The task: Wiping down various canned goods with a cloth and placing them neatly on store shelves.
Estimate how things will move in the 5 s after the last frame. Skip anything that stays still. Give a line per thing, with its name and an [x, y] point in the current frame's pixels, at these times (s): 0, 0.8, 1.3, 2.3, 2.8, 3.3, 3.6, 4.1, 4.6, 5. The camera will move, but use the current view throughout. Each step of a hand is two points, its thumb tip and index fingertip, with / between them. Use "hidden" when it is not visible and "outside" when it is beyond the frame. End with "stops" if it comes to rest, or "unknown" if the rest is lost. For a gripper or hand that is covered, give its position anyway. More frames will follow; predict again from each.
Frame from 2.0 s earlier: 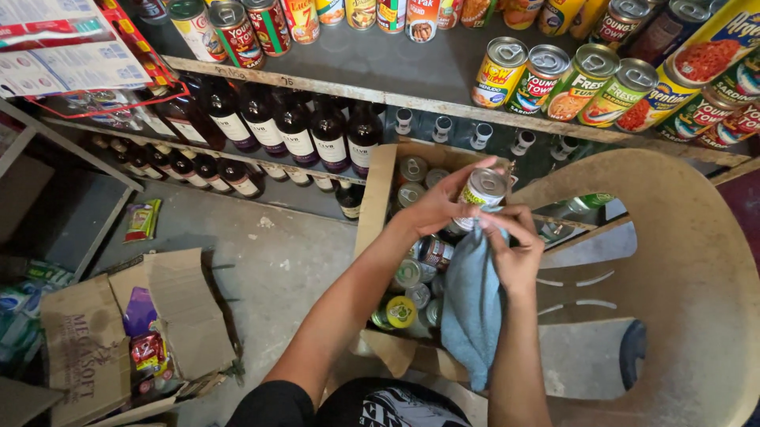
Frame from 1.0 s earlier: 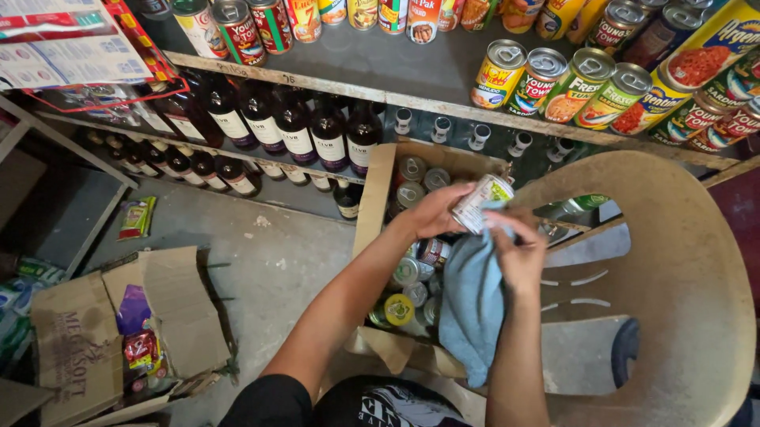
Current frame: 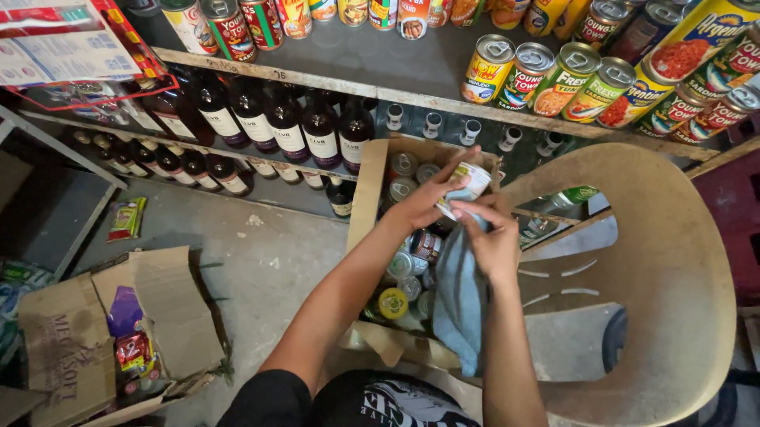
light blue cloth: [460, 294] [455, 291] [452, 305] [464, 286] [452, 295] [459, 276] [446, 277] [453, 270] stops
left hand: [467, 180]/[478, 150] [447, 161]/[471, 177] [439, 160]/[466, 181] [473, 185]/[456, 149] [464, 196]/[474, 179] [467, 190]/[471, 170] [459, 185]/[462, 163] [462, 194]/[472, 171] [459, 192]/[471, 177] [460, 191]/[464, 168]
right hand: [462, 212]/[461, 198] [471, 212]/[475, 199] [456, 225]/[451, 208] [500, 243]/[497, 215] [464, 236]/[460, 203] [503, 211]/[506, 200] [458, 198]/[456, 191] [471, 200]/[474, 193] stops

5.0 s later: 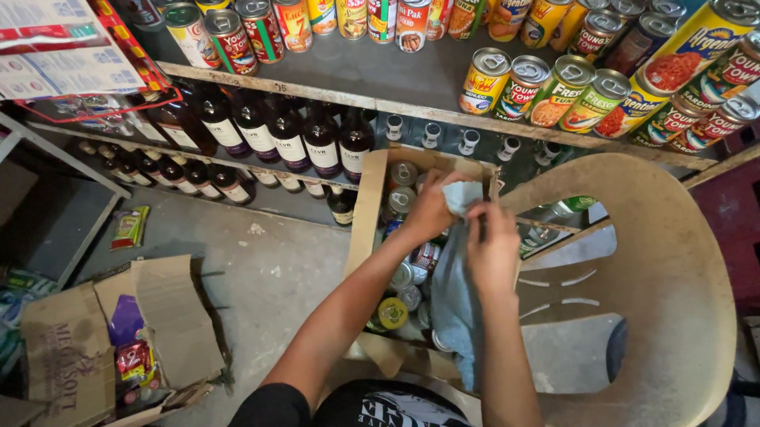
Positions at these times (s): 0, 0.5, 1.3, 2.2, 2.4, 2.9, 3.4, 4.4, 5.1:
small can with white and green label: [456, 202] [457, 208] [456, 208] [457, 213] [460, 204] [460, 205] [461, 205] [460, 212] [453, 186]
light blue cloth: [455, 288] [455, 285] [457, 287] [456, 291] [455, 296] [455, 294] [454, 294] [451, 284] [471, 282]
left hand: [466, 207]/[471, 184] [467, 214]/[472, 188] [471, 213]/[469, 186] [468, 222]/[477, 202] [468, 217]/[472, 193] [472, 220]/[472, 197] [467, 222]/[473, 194] [469, 215]/[477, 203] [442, 169]/[465, 167]
right hand: [476, 218]/[478, 213] [482, 220]/[481, 215] [483, 221]/[481, 217] [483, 217]/[482, 217] [467, 229]/[465, 230] [473, 233]/[471, 230] [471, 233]/[470, 231] [479, 219]/[479, 218] [531, 213]/[525, 207]

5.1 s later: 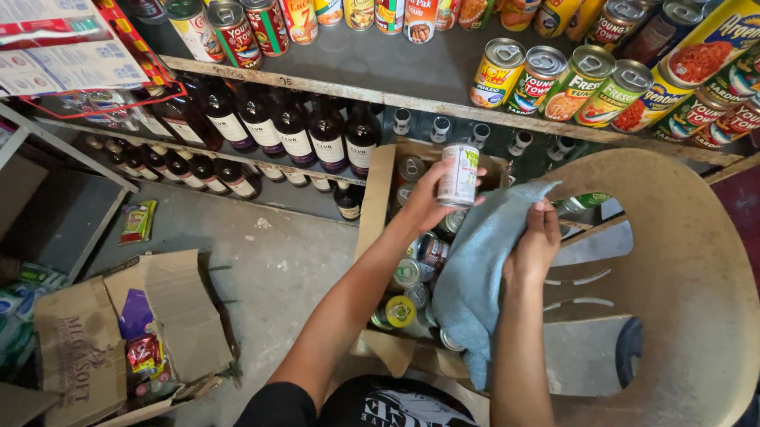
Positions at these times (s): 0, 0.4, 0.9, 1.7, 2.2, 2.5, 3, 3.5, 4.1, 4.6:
small can with white and green label: [458, 176] [457, 188] [455, 195] [444, 174] [454, 170] [442, 185] [444, 184] [449, 181] [445, 191] [448, 189]
light blue cloth: [477, 273] [457, 278] [455, 282] [484, 259] [485, 258] [491, 255] stops
left hand: [448, 158]/[471, 155] [453, 157]/[473, 169] [459, 167]/[475, 162] [428, 148]/[452, 153] [439, 151]/[458, 154] [441, 153]/[466, 162] [439, 153]/[466, 162] [450, 157]/[464, 159] [447, 159]/[465, 159] [438, 153]/[465, 157]
right hand: [539, 202]/[533, 197] [499, 188]/[496, 180] [460, 195]/[473, 163] [423, 229]/[438, 193] [420, 221]/[442, 183] [438, 199]/[462, 163] [434, 204]/[464, 166] [429, 215]/[458, 176] [444, 205]/[476, 171] [435, 214]/[466, 178]

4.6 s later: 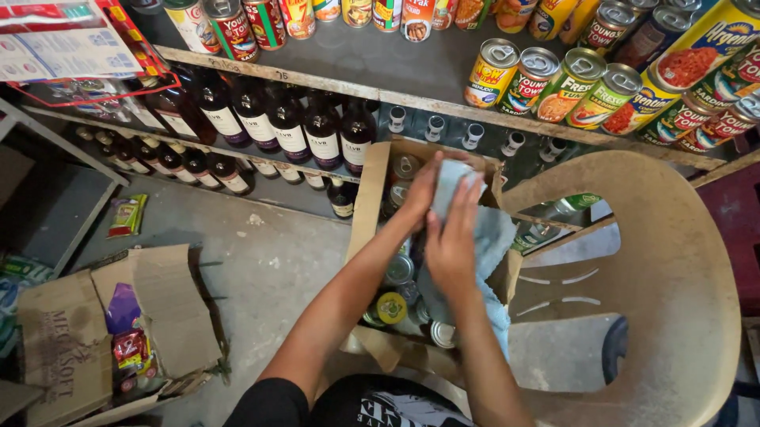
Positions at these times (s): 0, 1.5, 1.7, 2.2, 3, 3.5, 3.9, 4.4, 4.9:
small can with white and green label: [446, 190] [447, 190] [449, 193] [450, 187] [454, 185] [451, 177] [464, 189] stops
light blue cloth: [489, 251] [482, 255] [487, 255] [443, 267] [443, 278] [456, 277] [439, 274] [447, 271] [437, 270]
left hand: [438, 154]/[464, 159] [448, 159]/[468, 149] [465, 174]/[466, 154] [436, 156]/[459, 165] [442, 159]/[458, 169] [472, 192]/[467, 151] [468, 201]/[474, 175] [466, 196]/[476, 175] [463, 192]/[469, 173]
right hand: [434, 214]/[467, 179] [445, 206]/[484, 182] [467, 200]/[472, 191] [467, 210]/[476, 196] [461, 239]/[466, 188] [500, 220]/[502, 210] [453, 220]/[451, 195] [472, 208]/[479, 189] [456, 228]/[454, 193]

